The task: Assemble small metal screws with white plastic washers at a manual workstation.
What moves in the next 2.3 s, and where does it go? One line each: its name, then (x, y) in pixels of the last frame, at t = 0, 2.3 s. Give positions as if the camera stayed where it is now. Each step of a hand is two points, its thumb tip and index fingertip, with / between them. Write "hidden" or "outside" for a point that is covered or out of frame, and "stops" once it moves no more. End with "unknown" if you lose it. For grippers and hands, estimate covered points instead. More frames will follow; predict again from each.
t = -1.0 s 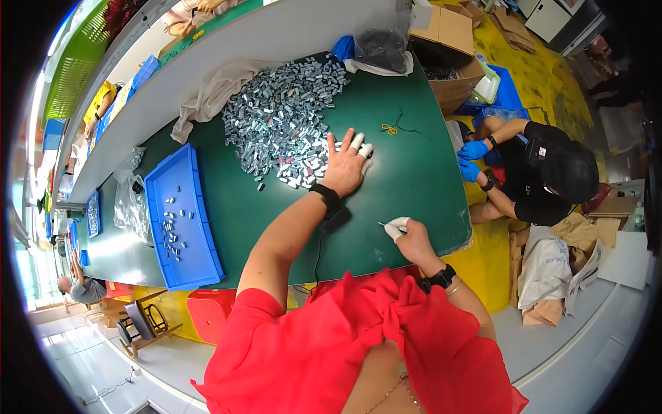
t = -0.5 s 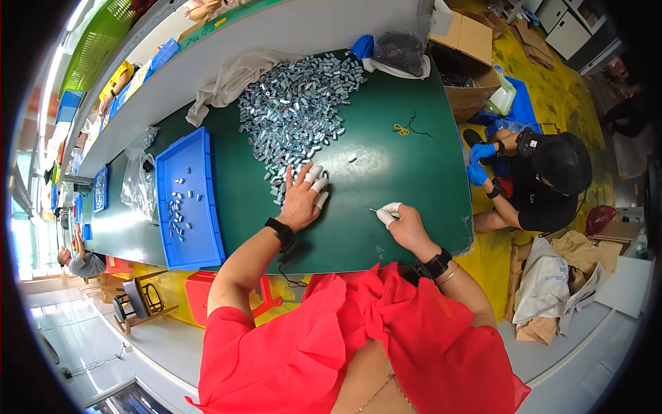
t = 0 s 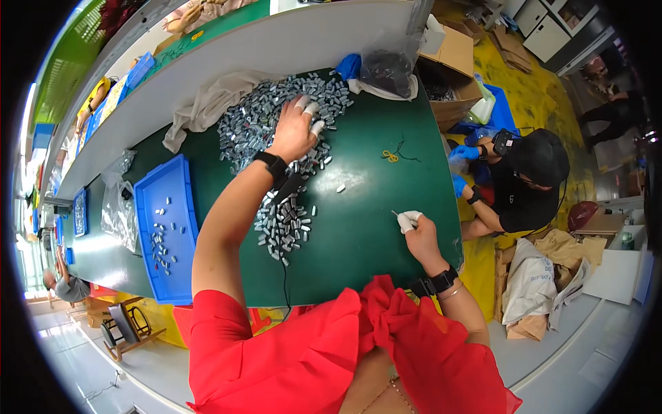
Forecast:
thin metal pick tool: (395, 213) (419, 229)
left hand: (319, 124)/(318, 104) (329, 141)/(326, 134)
right hand: (401, 216)/(401, 218) (422, 233)/(421, 234)

